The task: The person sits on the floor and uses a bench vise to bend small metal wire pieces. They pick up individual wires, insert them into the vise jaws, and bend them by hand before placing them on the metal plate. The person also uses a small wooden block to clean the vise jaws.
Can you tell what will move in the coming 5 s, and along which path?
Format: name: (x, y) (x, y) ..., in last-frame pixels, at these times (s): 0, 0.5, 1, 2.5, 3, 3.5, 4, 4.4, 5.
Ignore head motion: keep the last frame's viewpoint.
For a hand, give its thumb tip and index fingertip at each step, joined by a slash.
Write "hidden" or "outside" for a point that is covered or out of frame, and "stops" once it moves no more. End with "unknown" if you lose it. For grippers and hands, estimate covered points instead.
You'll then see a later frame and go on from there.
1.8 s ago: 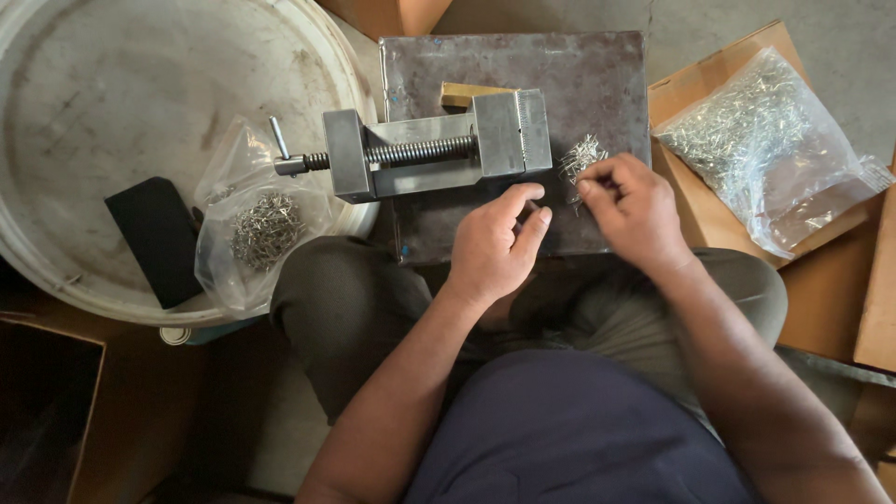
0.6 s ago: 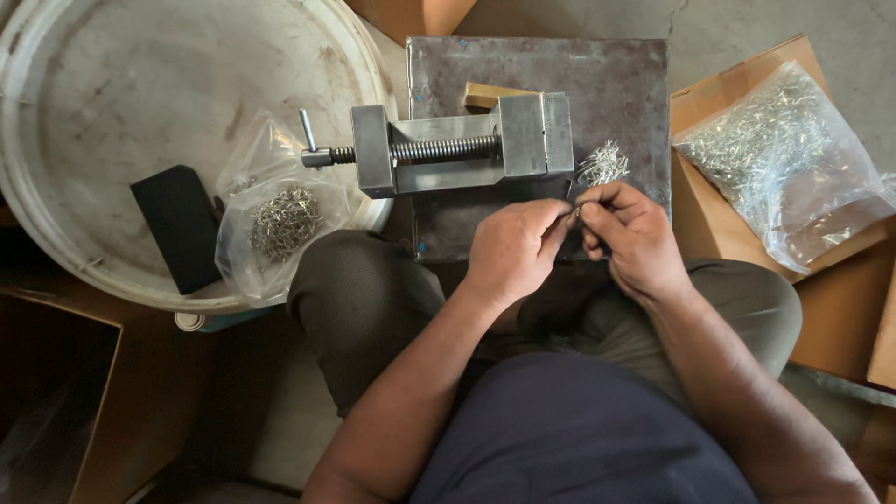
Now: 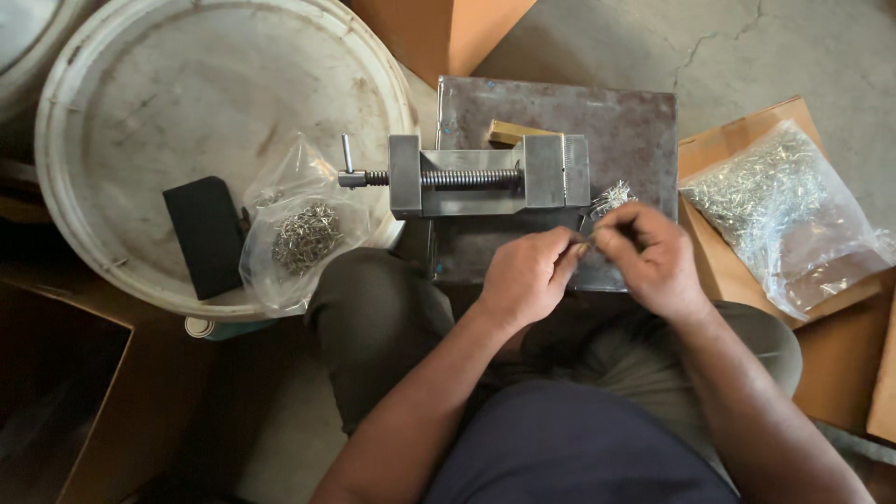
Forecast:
small metal wire piece: (587, 239) (575, 195) (572, 194) hidden hidden hidden hidden hidden hidden
small metal wire piece: hidden hidden hidden (588, 230) (572, 202) (569, 198) hidden hidden hidden
left hand: (586, 251)/(576, 251) (585, 251)/(578, 251) (587, 251)/(574, 255) (584, 251)/(578, 232) (585, 249)/(575, 237) (590, 257)/(578, 255) (594, 317)/(573, 310) (595, 311)/(575, 303) (585, 251)/(583, 253)
right hand: (605, 235)/(603, 229) (590, 194)/(594, 187) (585, 195)/(589, 188) (603, 229)/(603, 222) (587, 204)/(588, 195) (584, 207)/(583, 191) (598, 222)/(595, 207) (593, 221)/(593, 208) (592, 242)/(603, 235)

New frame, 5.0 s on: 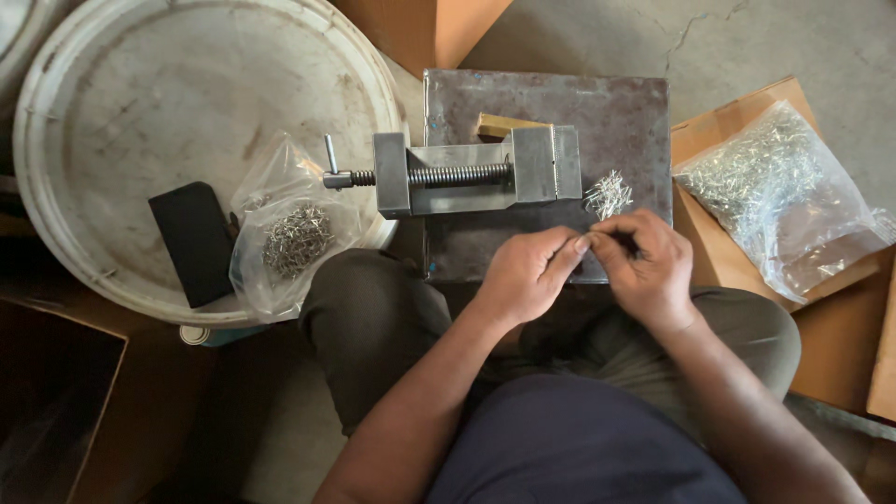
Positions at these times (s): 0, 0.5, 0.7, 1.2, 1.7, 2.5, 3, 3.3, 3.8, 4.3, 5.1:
small metal wire piece: (587, 235) (584, 213) (572, 200) (565, 196) hidden hidden hidden hidden hidden hidden hidden
small metal wire piece: hidden hidden hidden hidden hidden (601, 234) (616, 230) (597, 243) (592, 238) (588, 240) (572, 202)
left hand: (586, 246)/(583, 248) (575, 233)/(580, 226) (580, 239)/(571, 220) (588, 248)/(575, 220) (578, 245)/(573, 233) (575, 244)/(571, 228) (588, 249)/(581, 225) (590, 251)/(586, 229) (598, 252)/(593, 232) (586, 248)/(578, 248) (578, 236)/(573, 246)
right hand: (591, 237)/(603, 229) (600, 213)/(607, 203) (590, 202)/(592, 192) (577, 206)/(575, 194) (638, 214)/(639, 204) (611, 238)/(610, 228) (622, 234)/(619, 224) (610, 239)/(604, 238) (602, 235)/(601, 235) (603, 243)/(600, 232) (588, 204)/(589, 195)

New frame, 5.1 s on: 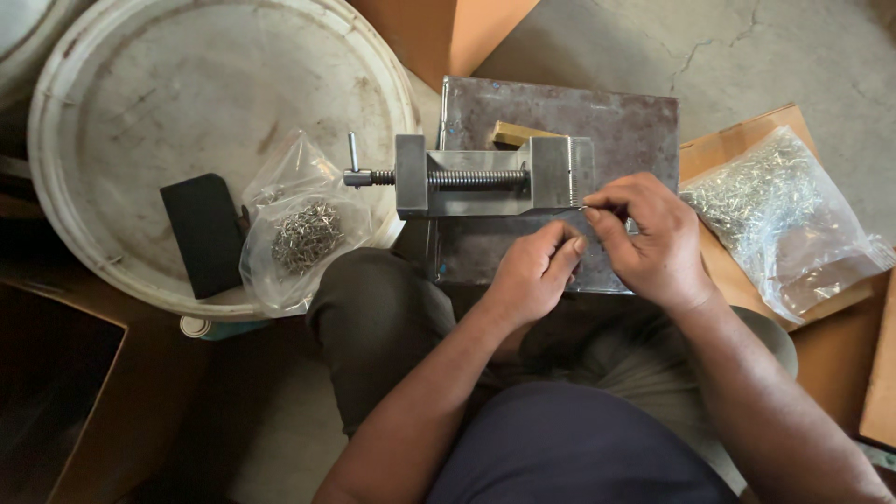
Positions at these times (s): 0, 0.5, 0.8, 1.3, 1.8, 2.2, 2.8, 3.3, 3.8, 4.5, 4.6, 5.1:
small metal wire piece: hidden hidden hidden hidden hidden hidden (592, 256) (590, 259) (586, 260) (578, 202) stops
left hand: (583, 242)/(578, 252) (586, 247)/(580, 252) (587, 247)/(580, 252) (589, 247)/(581, 254) (588, 249)/(579, 256) (585, 248)/(578, 253) (582, 259)/(584, 273) (568, 253)/(585, 261) (583, 267)/(582, 278) (570, 213)/(536, 128) (567, 210)/(532, 130) (567, 211)/(529, 125)
right hand: (594, 211)/(596, 202) (587, 205)/(590, 196) (586, 205)/(588, 197) (585, 204)/(588, 197) (582, 208)/(581, 195) (584, 210)/(583, 195) (601, 263)/(599, 250) (606, 255)/(601, 248) (595, 268)/(596, 257) (595, 204)/(601, 193) (593, 200)/(597, 188) (585, 201)/(586, 187)

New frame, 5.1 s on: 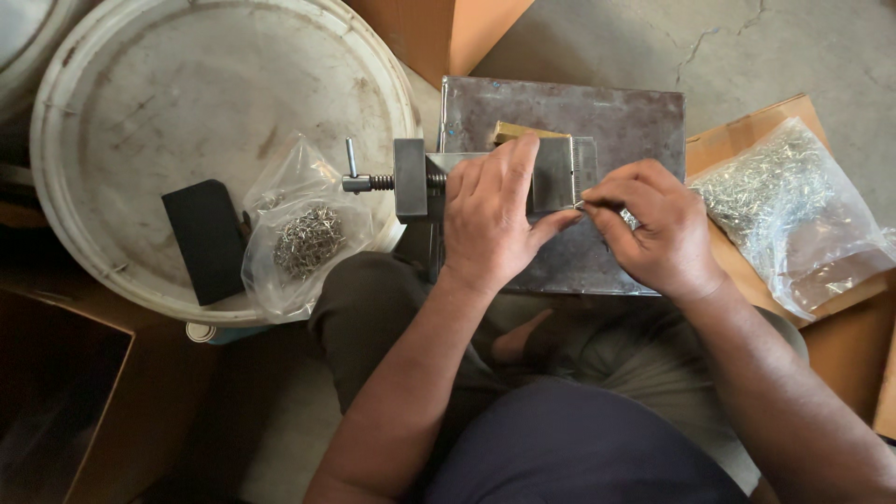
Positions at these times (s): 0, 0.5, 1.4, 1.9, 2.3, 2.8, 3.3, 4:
steel bench vise: (493, 179) (493, 179) (493, 179) (451, 179) (461, 190) (450, 192) (462, 192) (460, 191)
left hand: (573, 216)/(532, 132) (573, 216)/(533, 132) (575, 238)/(536, 158) (329, 159)/(346, 164) (338, 164)/(334, 154) (343, 212)/(337, 195) (325, 155)/(312, 133) (337, 195)/(307, 171)
right hand: (591, 207)/(592, 193) (592, 213)/(591, 195) (613, 274)/(616, 257) (611, 273)/(611, 257) (614, 282)/(614, 266) (610, 282)/(611, 266) stops

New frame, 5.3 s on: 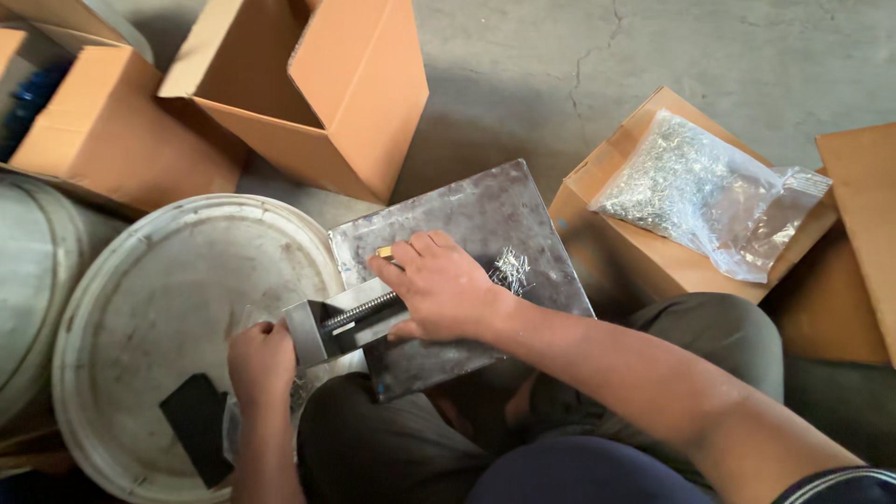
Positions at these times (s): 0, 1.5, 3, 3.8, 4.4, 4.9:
steel bench vise: (371, 305) (406, 296) (379, 295) stops
small golden block: (399, 248) (403, 251) (437, 243) (443, 235) (424, 243) (401, 236)
left hand: (285, 320)/(284, 341) (300, 308)/(300, 330) (476, 298)/(391, 251) (470, 295)/(388, 252) stops
right hand: (397, 340)/(376, 261) (403, 263)/(402, 234) (439, 167)/(454, 215) (465, 163)/(477, 208) (438, 171)/(457, 215) (418, 175)/(439, 213)

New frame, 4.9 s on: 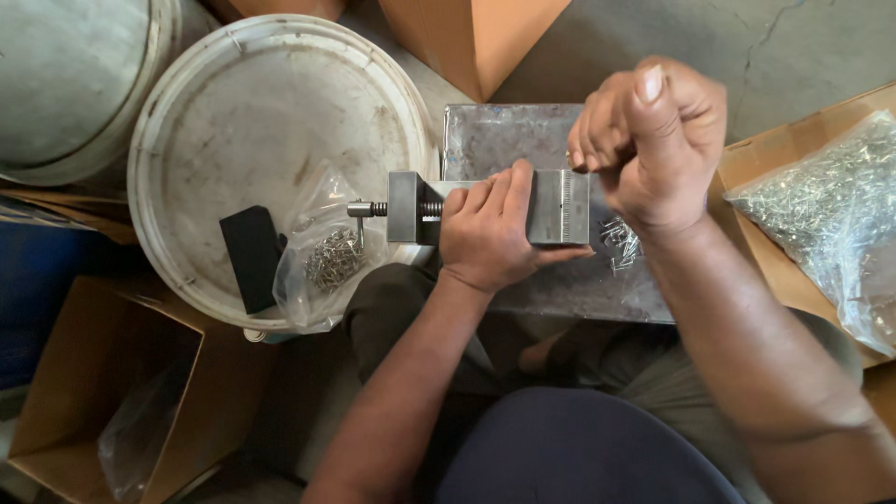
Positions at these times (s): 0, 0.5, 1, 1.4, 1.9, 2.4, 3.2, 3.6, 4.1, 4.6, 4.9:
small golden block: (578, 160) (580, 174) (577, 202) (572, 199) (563, 235) (555, 257) (562, 261) (570, 227) (575, 199) (572, 177) (572, 164)
right hand: (641, 88)/(623, 148) (604, 78)/(598, 141) (609, 133)/(598, 190) (598, 133)/(593, 188) (581, 169)/(588, 219) (579, 210)/(584, 252) (591, 223)/(588, 260) (583, 162)/(581, 210) (584, 149)/(580, 196) (573, 118)/(585, 160) (572, 108)/(588, 149)

